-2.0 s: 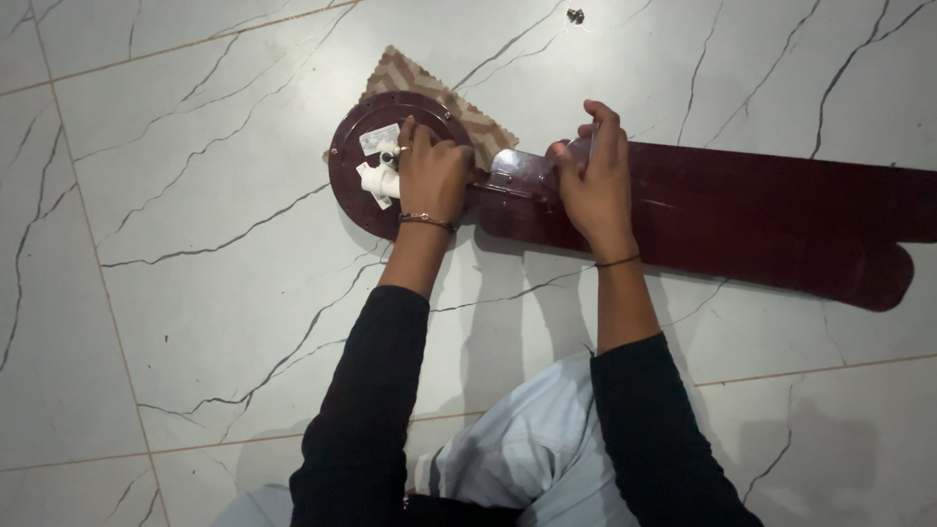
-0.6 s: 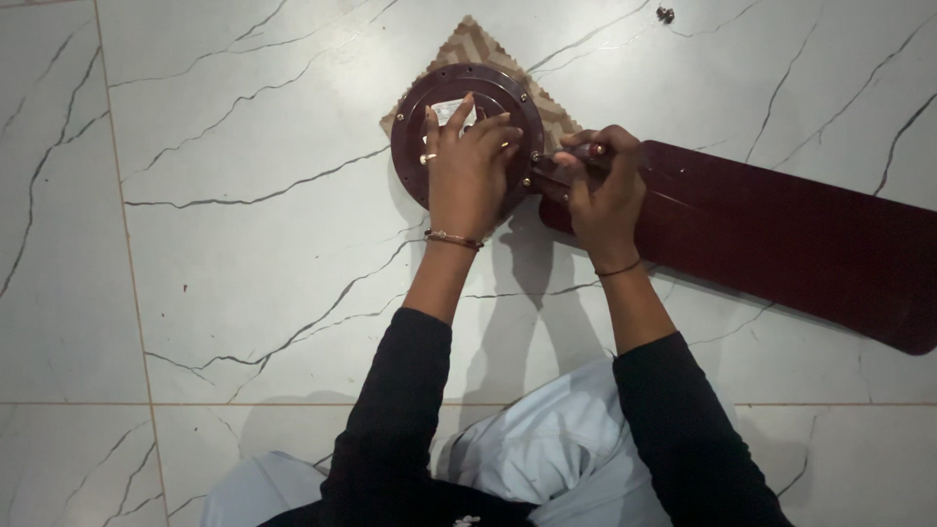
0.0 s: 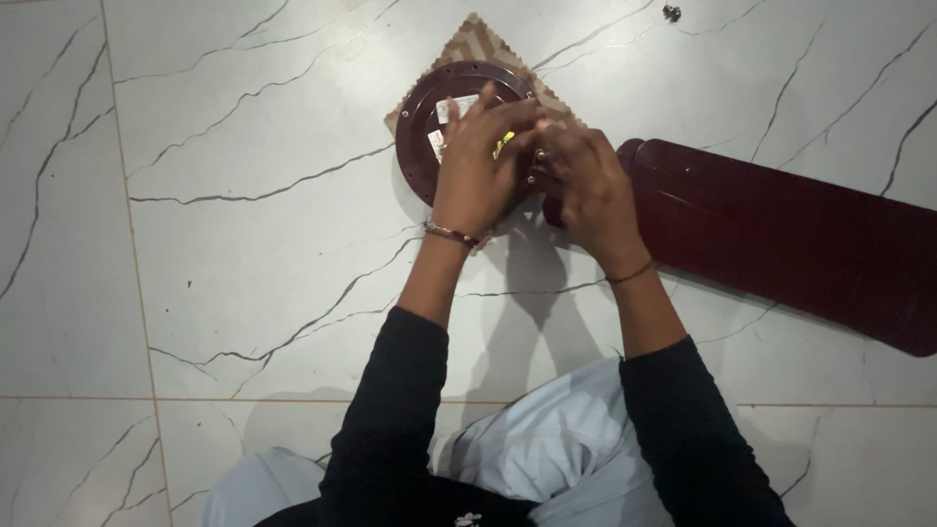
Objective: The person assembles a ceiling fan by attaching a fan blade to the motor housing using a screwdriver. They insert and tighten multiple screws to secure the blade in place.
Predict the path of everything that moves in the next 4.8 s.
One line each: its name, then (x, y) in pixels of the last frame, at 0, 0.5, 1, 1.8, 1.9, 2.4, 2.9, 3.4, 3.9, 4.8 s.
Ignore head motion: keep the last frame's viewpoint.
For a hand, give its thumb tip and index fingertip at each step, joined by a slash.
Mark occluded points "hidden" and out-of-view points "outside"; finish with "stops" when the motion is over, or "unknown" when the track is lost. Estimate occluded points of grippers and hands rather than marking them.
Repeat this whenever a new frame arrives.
left hand: (530, 133)/(538, 113) (557, 160)/(607, 118) (576, 156)/(615, 106) (576, 143)/(593, 130) (590, 140)/(599, 122) (591, 145)/(594, 123) (573, 148)/(597, 124) (583, 139)/(595, 116) (588, 158)/(591, 105) (531, 183)/(534, 129)
right hand: (565, 165)/(547, 130) (561, 169)/(567, 129) (568, 157)/(606, 122) (579, 158)/(615, 120) (574, 153)/(619, 117) (583, 149)/(606, 117) (570, 159)/(608, 99) (572, 152)/(603, 102) (570, 144)/(600, 108) (584, 147)/(597, 120)

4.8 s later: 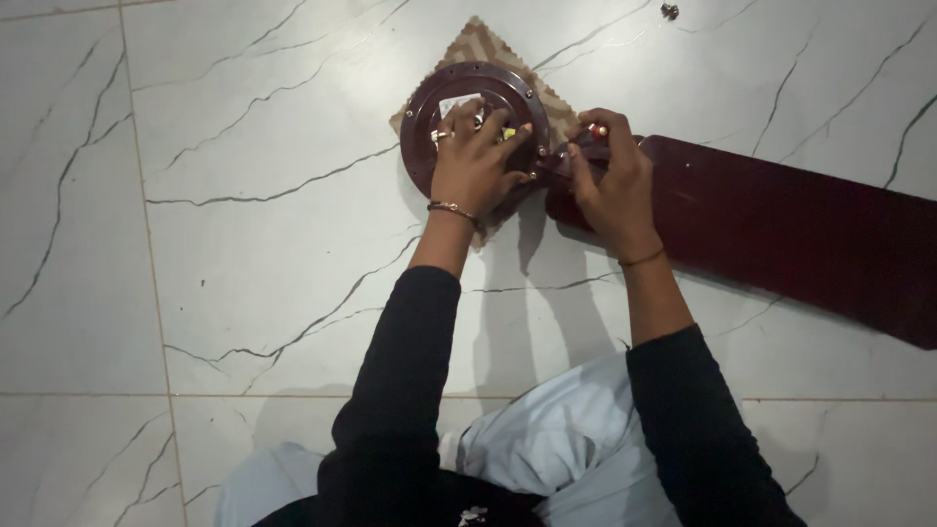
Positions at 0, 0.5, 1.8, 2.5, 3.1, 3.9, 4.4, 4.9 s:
screwdriver with clear handle and red cap: (580, 139) (582, 141) (554, 151) (568, 143) (579, 137) (570, 141) (573, 140) (612, 148)
small metal screw: (543, 151) (543, 151) (541, 154) (537, 154) (536, 154) (536, 154) (536, 154) (559, 134)
right hand: (573, 146)/(584, 119) (584, 141)/(594, 124) (546, 158)/(547, 154) (547, 163)/(534, 146) (585, 146)/(577, 131) (545, 152)/(560, 150) (548, 151)/(561, 149) (589, 120)/(582, 116)

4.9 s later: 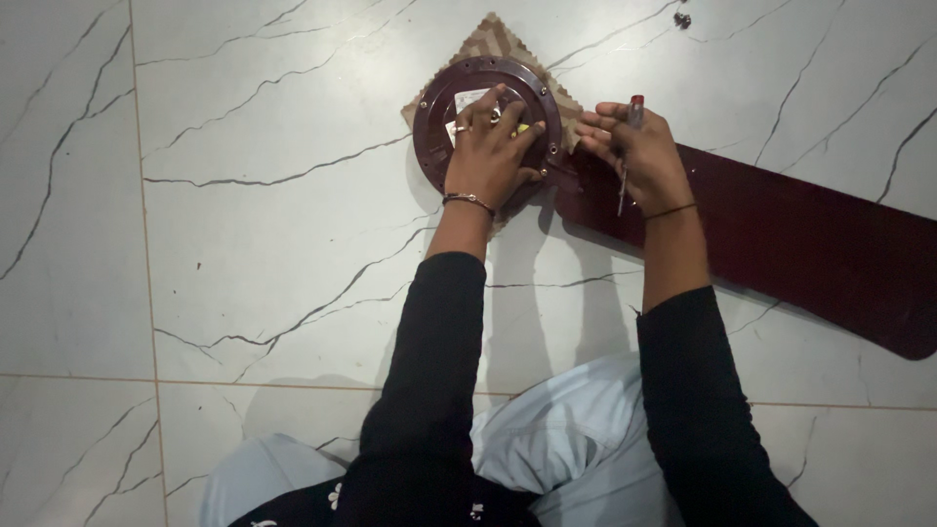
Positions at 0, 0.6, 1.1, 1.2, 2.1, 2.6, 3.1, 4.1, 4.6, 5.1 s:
screwdriver with clear handle and red cap: (630, 146) (605, 156) (597, 131) (594, 135) (571, 146) (566, 147) (650, 111) (599, 119) (592, 124) (577, 137)
small metal screw: (581, 129) (568, 138) (563, 144) (557, 146) hidden hidden (556, 145) stops
right hand: (610, 118)/(602, 114) (575, 140)/(569, 133) (568, 141)/(575, 136) (565, 145)/(569, 135) (573, 149)/(561, 136) (568, 152)/(551, 127) (625, 109)/(643, 99) (576, 109)/(598, 109) (575, 126)/(586, 105) (562, 147)/(578, 134)

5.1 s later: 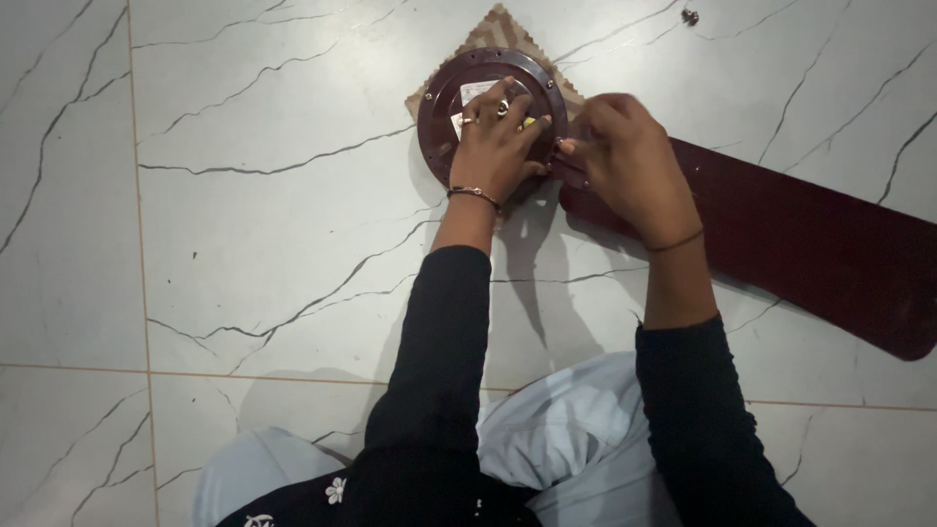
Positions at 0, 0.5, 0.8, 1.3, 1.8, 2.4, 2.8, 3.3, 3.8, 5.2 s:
screwdriver with clear handle and red cap: (583, 133) (580, 141) (586, 133) (579, 147) (578, 146) (600, 143) (596, 145) (597, 141) (588, 144) (578, 145)
left hand: (541, 174)/(544, 119) (541, 175)/(545, 121) (540, 175)/(544, 123) (541, 174)/(545, 120) (547, 131)/(553, 121) (555, 146)/(561, 138) (557, 145)/(555, 135) (552, 138)/(552, 136) (551, 140)/(559, 135) (556, 153)/(550, 145)
right hand: (567, 143)/(584, 131) (593, 135)/(591, 119) (575, 130)/(598, 127) (586, 149)/(585, 134) (588, 145)/(591, 132) (582, 137)/(608, 134) (584, 141)/(605, 131) (588, 143)/(610, 126) (599, 150)/(597, 129) (578, 130)/(598, 128)

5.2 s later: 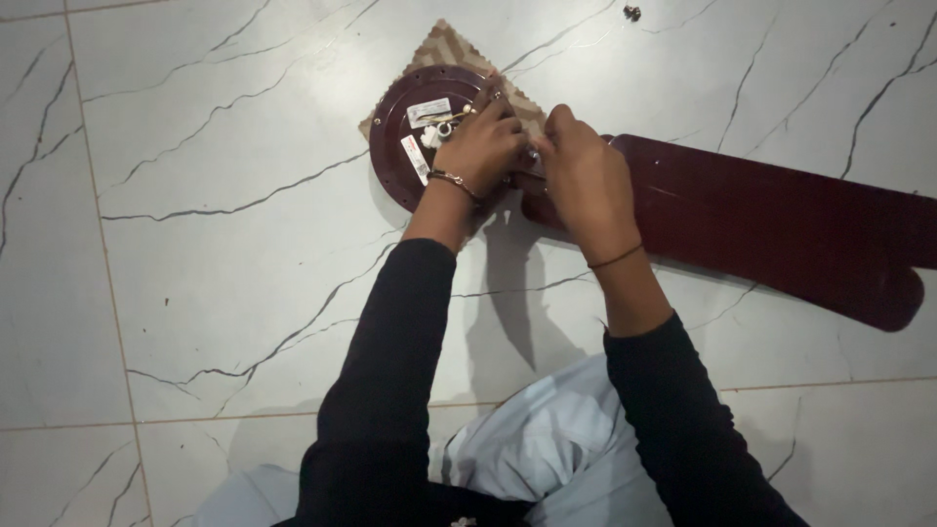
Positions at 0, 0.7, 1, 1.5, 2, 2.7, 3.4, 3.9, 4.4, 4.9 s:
screwdriver with clear handle and red cap: (536, 151) (536, 154) (538, 158) (536, 157) (542, 159) (596, 148) (581, 143) (576, 139) (586, 138) (553, 154)
left hand: (521, 155)/(515, 147) (518, 147)/(520, 144) (515, 144)/(525, 138) (514, 145)/(520, 138) (512, 145)/(518, 143) (505, 155)/(511, 151) (501, 161)/(507, 156) (502, 164)/(508, 146) (505, 127)/(498, 115) (459, 85)/(461, 102)
right hand: (534, 136)/(554, 131) (516, 164)/(552, 138) (540, 166)/(549, 148) (533, 151)/(556, 148) (556, 158)/(547, 153) (598, 160)/(601, 150) (586, 157)/(585, 145) (584, 155)/(584, 142) (586, 143)/(601, 142) (514, 241)/(558, 158)

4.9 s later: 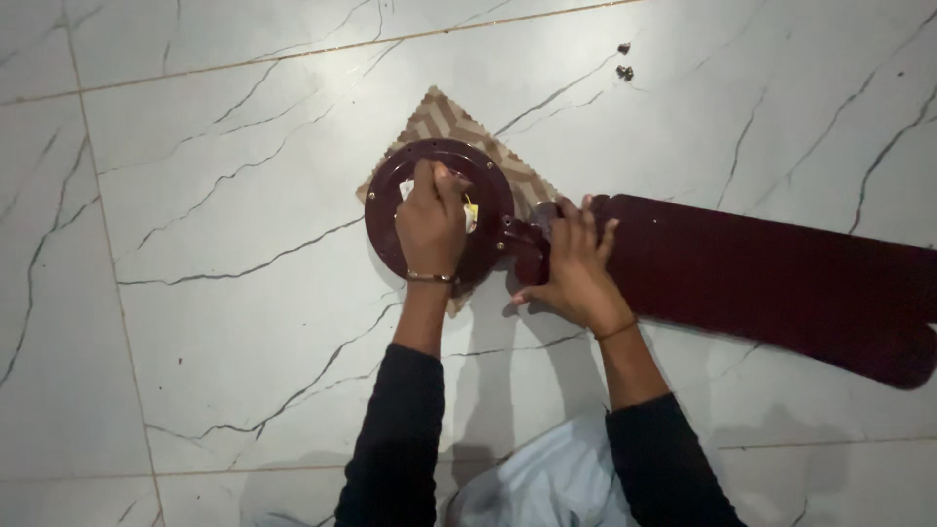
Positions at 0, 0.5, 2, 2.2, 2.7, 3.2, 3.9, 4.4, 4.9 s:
screwdriver with clear handle and red cap: (549, 214) (540, 223) (531, 225) (533, 223) (537, 222) (540, 221) (553, 212) (591, 192) (596, 183)
maroon fan blade: (735, 269) (710, 278) (683, 289) (687, 289) (691, 283) (697, 282) (709, 283) (704, 298) (703, 295)
left hand: (442, 166)/(448, 177) (416, 192)/(426, 195) (397, 204)/(416, 201) (397, 202)/(416, 201) (401, 206)/(418, 201) (406, 200)/(423, 195) (408, 196)/(424, 189) (497, 234)/(506, 222) (494, 220)/(498, 218)
right hand: (511, 306)/(555, 216) (512, 300)/(554, 225) (505, 292)/(548, 232) (508, 295)/(548, 233) (510, 293)/(550, 232) (514, 290)/(552, 227) (511, 286)/(568, 217) (537, 248)/(612, 200) (542, 235)/(616, 195)

